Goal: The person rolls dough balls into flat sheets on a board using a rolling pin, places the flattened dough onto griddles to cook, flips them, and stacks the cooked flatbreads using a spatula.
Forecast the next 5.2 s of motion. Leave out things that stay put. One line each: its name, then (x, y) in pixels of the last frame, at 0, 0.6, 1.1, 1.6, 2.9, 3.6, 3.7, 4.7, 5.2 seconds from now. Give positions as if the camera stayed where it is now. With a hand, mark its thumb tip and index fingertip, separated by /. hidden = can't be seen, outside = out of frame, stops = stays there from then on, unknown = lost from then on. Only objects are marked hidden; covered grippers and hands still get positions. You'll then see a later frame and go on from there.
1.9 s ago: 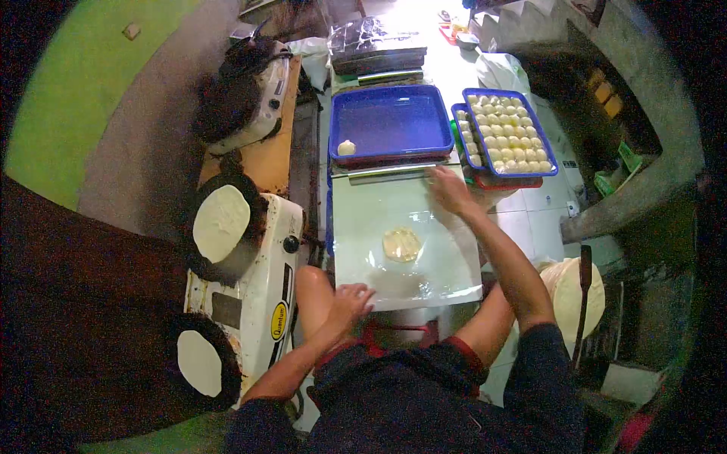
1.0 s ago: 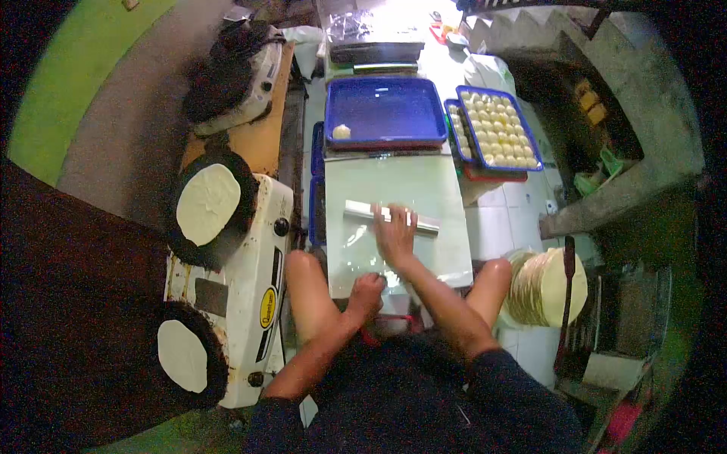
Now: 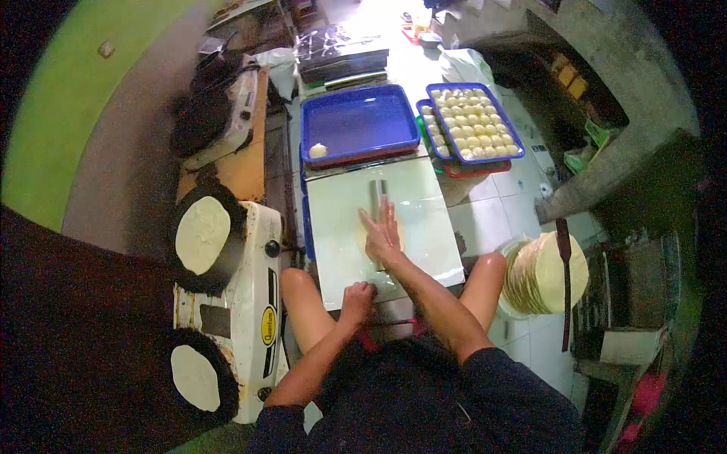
metal rolling pin: (383, 222) (378, 222) (384, 234) (385, 227) (375, 174) stops
long dark spatula: (567, 281) (567, 281) (567, 281) (567, 281) (491, 206) (187, 260) (165, 247) (197, 254) (487, 210)
round pale flatbread: (202, 235) (202, 235) (202, 235) (202, 235) (202, 235) (194, 240) (183, 239) (204, 247) (467, 187)
left hand: (371, 303)/(373, 292) (369, 303)/(371, 295) (366, 302)/(369, 293) (366, 302)/(370, 297) (373, 244)/(353, 219) (283, 296)/(273, 282) (282, 302)/(268, 285) (213, 264)/(207, 250) (409, 252)/(413, 243)
right hand: (372, 232)/(364, 212) (365, 223)/(364, 191) (363, 252)/(361, 245) (381, 241)/(369, 219) (508, 266)/(509, 253) (216, 259)/(207, 251) (202, 249)/(197, 241) (236, 260)/(220, 246) (511, 267)/(510, 243)

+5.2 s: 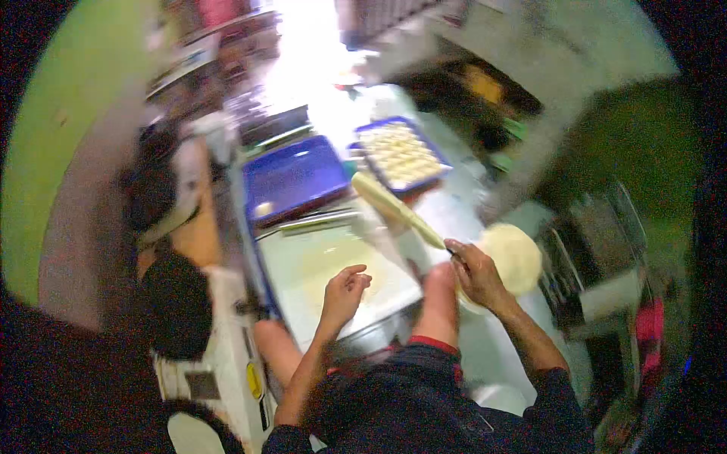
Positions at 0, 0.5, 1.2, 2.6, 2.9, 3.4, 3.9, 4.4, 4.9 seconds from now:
long dark spatula: (415, 221) (531, 274) (526, 255) (513, 241) stops
piece of pale dough: (341, 272) (341, 272) (341, 272) (340, 281) (340, 278) (346, 282) (256, 302) (175, 310) (169, 306)
round pale flatbread: (398, 210) (516, 252) (507, 251) stops
left hand: (361, 278)/(363, 270) (483, 232)/(484, 245) (480, 256)/(471, 255) (304, 242)/(299, 232) (305, 266)/(300, 256) (315, 276)/(318, 280) (219, 302)/(223, 303) (185, 341)/(182, 335) (181, 319)/(176, 314)
right hand: (454, 264)/(446, 244) (550, 290)/(545, 280) (538, 282)/(539, 283) (313, 246)/(314, 246) (319, 254)/(311, 249) (344, 251)/(325, 253) (237, 273)/(212, 267) (197, 303)/(184, 302) (185, 305)/(175, 297)

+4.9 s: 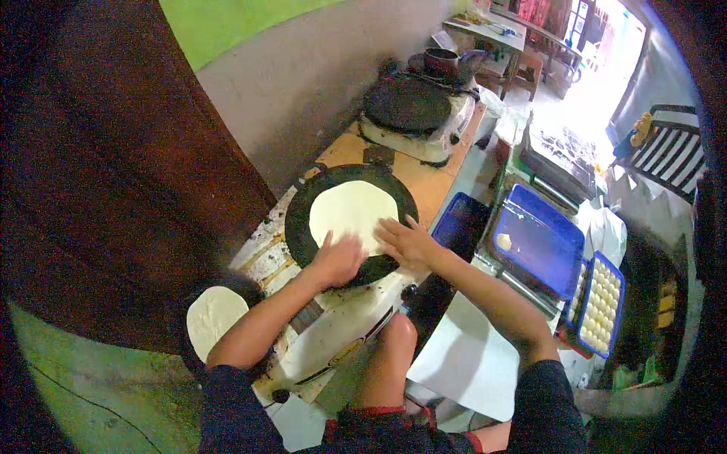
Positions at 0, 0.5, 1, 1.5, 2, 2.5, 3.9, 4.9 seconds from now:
metal rolling pin: (528, 292) (528, 292) (528, 292) (528, 292) (528, 292) (528, 292) (528, 292) (494, 334)
piece of pale dough: (504, 241) (504, 241) (504, 241) (500, 239) (535, 217) (510, 247) (481, 341) (475, 341)
clear plastic sheet: (536, 252) (526, 267) (514, 300) (495, 324) (498, 322) (496, 327) (526, 328) (489, 346)
left hand: (360, 250)/(356, 236) (486, 267)/(464, 247) (484, 286)/(465, 282) (476, 299)/(489, 280) (481, 290)/(489, 280) (480, 294)/(489, 283) (497, 329)/(498, 322) (446, 392)/(453, 390)
right hand: (384, 249)/(378, 228) (568, 300)/(576, 302) (570, 294)/(581, 283) (500, 241)/(501, 235) (536, 220)/(532, 215) (519, 248)/(512, 243) (482, 359)/(498, 339) (485, 349)/(490, 330)

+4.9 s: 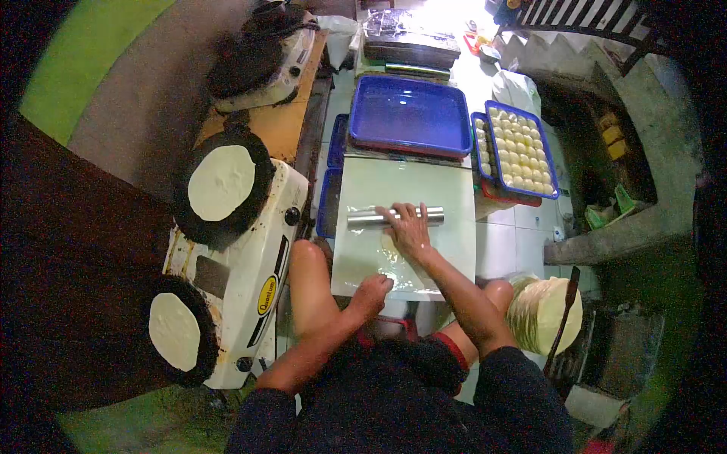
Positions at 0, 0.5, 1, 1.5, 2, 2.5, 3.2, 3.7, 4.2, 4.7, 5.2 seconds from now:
metal rolling pin: (395, 217) (403, 219) (401, 230) (409, 218) (409, 227) (413, 226) (407, 236) (410, 230) (412, 178) (413, 170) (413, 170)
long dark spatula: (561, 325) (561, 325) (561, 325) (561, 325) (561, 325) (561, 325) (561, 325) (561, 325) (561, 325) (560, 324) (256, 286)
left hand: (380, 293)/(386, 289) (380, 293)/(386, 290) (380, 296)/(384, 290) (381, 299)/(387, 290) (379, 301)/(386, 290) (385, 295)/(391, 291) (384, 297)/(390, 291) (384, 295)/(388, 292) (417, 251)/(417, 230) (428, 248)/(422, 218) (314, 305)/(308, 292)
right hand: (391, 234)/(380, 213) (388, 225)/(388, 202) (391, 231)/(393, 208) (402, 216)/(404, 211) (396, 235)/(391, 216) (418, 236)/(414, 212) (401, 245)/(402, 211) (417, 247)/(410, 227) (431, 192)/(442, 168) (550, 353)/(570, 347) (319, 318)/(301, 304)

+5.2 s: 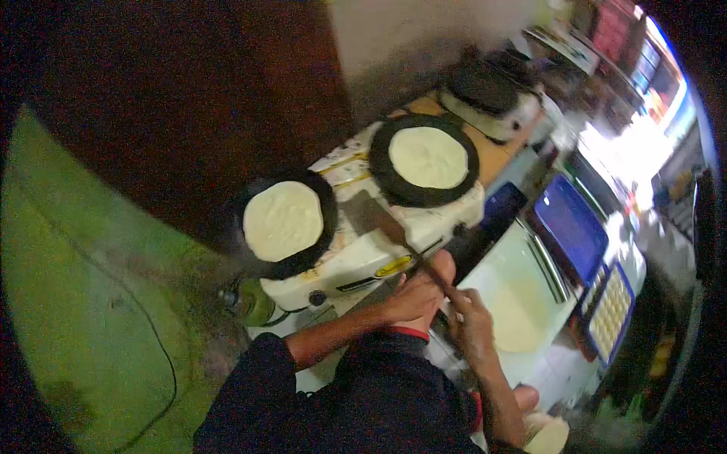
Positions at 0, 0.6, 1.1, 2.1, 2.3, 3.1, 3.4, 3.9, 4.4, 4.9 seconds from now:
long dark spatula: (415, 252) (295, 241) (313, 222) (324, 249) (320, 236) outside outside outside outside outside
round pale flatbread: (283, 220) (270, 215) (265, 211) (291, 227) (296, 224) outside (542, 450) (538, 445) stops
left hand: (435, 302)/(436, 289) (381, 305)/(382, 290) (348, 281)/(351, 268) (275, 185)/(269, 202) (279, 161)/(280, 175) (568, 418)/(556, 425) (551, 429)/(542, 426) (550, 426)/(547, 417) (543, 372)/(538, 369) (497, 321)/(501, 315)
right hand: (460, 314)/(457, 294) (309, 255)/(305, 243) (350, 249)/(346, 234) (346, 277)/(336, 254) (341, 265)/(330, 241) outside outside outside outside (514, 416)/(516, 414)

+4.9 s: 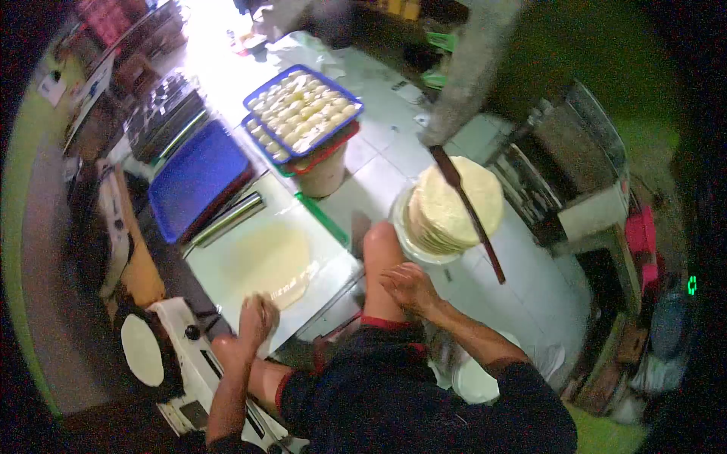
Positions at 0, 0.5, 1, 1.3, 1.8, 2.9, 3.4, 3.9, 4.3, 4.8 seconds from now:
piece of pale dough: (268, 264) (268, 264) (271, 266) (276, 268) (279, 299) outside outside outside outside hidden
clear plastic sheet: (273, 268) (193, 189) (199, 194) (199, 194) (199, 194) (199, 194) (199, 194) (199, 194) (206, 201) (221, 206)
left hand: (268, 307)/(262, 301) (170, 194)/(158, 181) (234, 267)/(228, 258) (251, 274)/(249, 271) (270, 303)/(282, 304) outside outside outside (161, 268)/(153, 274) (177, 255)/(178, 252)
right hand: (383, 282)/(383, 276) (251, 227)/(252, 226) (248, 250)/(242, 245) (254, 243)/(256, 249) (259, 289)/(236, 294) outside outside outside (239, 195)/(241, 192) (361, 104)/(363, 104)

